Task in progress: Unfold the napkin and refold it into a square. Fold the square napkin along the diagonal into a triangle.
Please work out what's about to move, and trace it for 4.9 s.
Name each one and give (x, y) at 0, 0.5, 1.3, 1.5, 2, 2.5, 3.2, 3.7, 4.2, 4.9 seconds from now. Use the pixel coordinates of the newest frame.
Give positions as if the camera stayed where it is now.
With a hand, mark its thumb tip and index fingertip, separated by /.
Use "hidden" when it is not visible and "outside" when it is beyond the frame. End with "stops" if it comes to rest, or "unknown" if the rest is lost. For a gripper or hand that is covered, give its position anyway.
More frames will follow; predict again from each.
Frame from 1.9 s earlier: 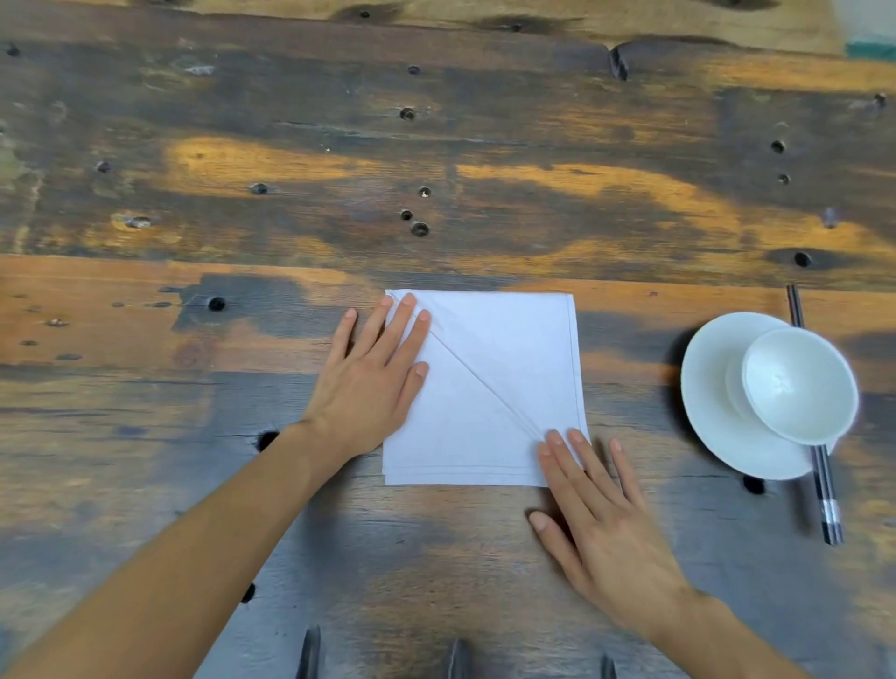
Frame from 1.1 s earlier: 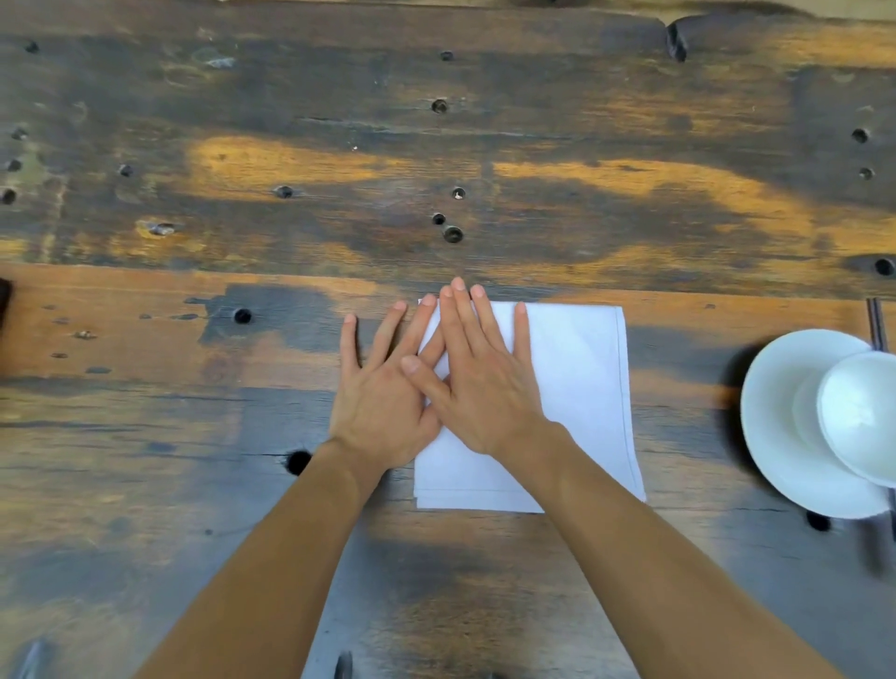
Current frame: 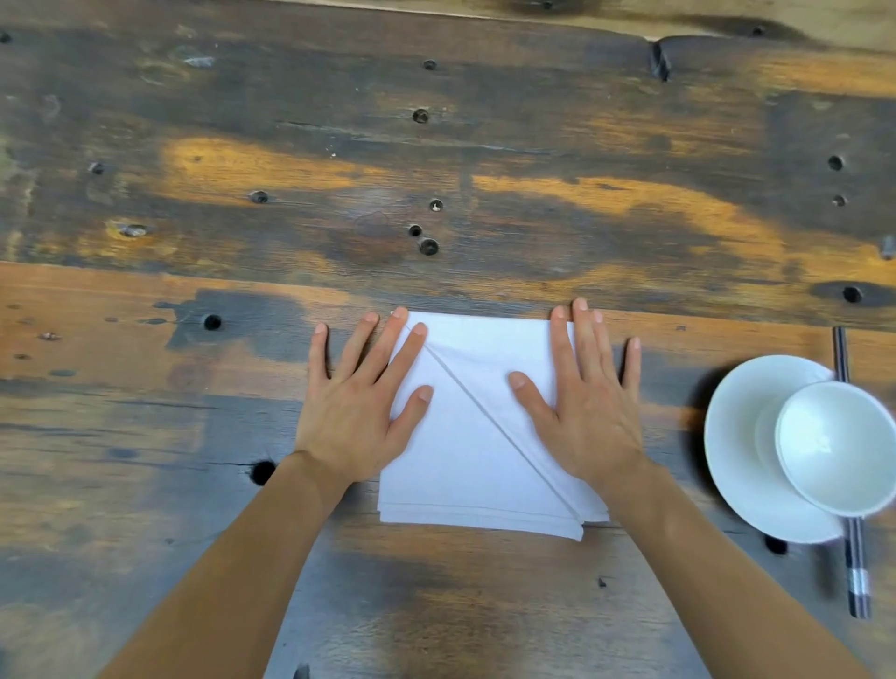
white cloth napkin: (493, 421) (493, 421) (493, 421) (493, 421) (512, 390) (511, 387) (508, 387) (508, 387) (514, 385) (514, 365)
left hand: (419, 386)/(413, 328) (420, 388)/(414, 330) (421, 386)/(414, 327) (421, 385)/(412, 327) (441, 409)/(394, 370) (488, 380)/(491, 325) (410, 373)/(405, 316) (469, 502)/(480, 482) (474, 480)/(484, 463) (471, 419)/(467, 393)
right hand: (519, 370)/(563, 312) (422, 392)/(461, 320) (479, 504)/(512, 431) (508, 545)/(541, 467) (571, 424)/(580, 378) (526, 391)/(562, 334) (540, 407)/(582, 344) (517, 513)/(509, 474) (520, 521)/(522, 459) (563, 414)/(550, 411)

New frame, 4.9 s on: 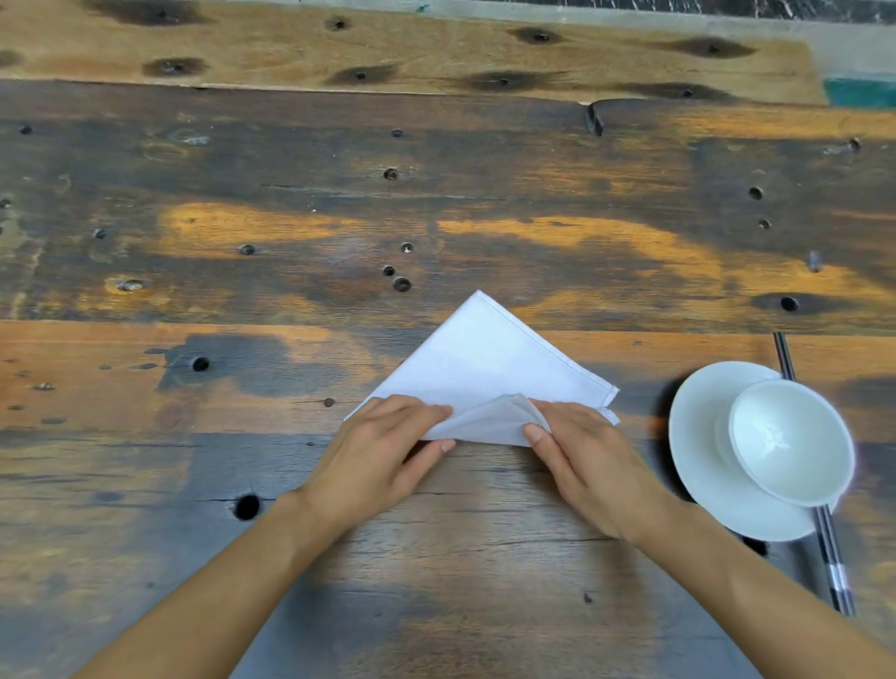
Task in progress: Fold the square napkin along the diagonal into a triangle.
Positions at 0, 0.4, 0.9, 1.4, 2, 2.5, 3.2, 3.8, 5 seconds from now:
white cloth napkin: (483, 384) (485, 382) (482, 378) (474, 367) (470, 370) (480, 366) stops
left hand: (446, 437)/(442, 414) (448, 399)/(433, 394) (435, 363)/(406, 385) (427, 359)/(403, 376) (392, 376)/(352, 401) (446, 376)/(445, 329) (447, 384)/(446, 334) (455, 391)/(448, 336) (413, 502)/(393, 434)
right hand: (529, 424)/(521, 427) (531, 381)/(558, 405) (515, 351)/(542, 375) (510, 326)/(521, 335) (506, 328)/(527, 337) (510, 329)/(530, 339) (427, 352)/(441, 296) (489, 358)/(496, 301) (500, 354)/(503, 298)

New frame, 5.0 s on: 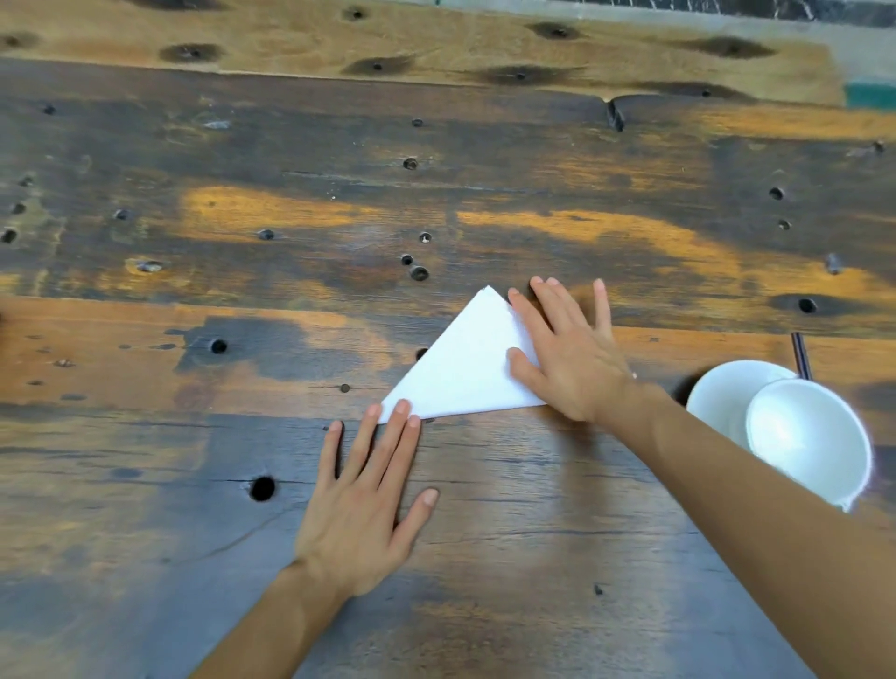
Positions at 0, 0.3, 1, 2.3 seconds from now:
left hand: (426, 490)/(408, 422) (420, 495)/(411, 421) (425, 487)/(409, 419) (466, 408)/(504, 339)
right hand: (516, 346)/(520, 291) (367, 452)/(399, 376) (545, 433)/(587, 365) (534, 387)/(588, 347)

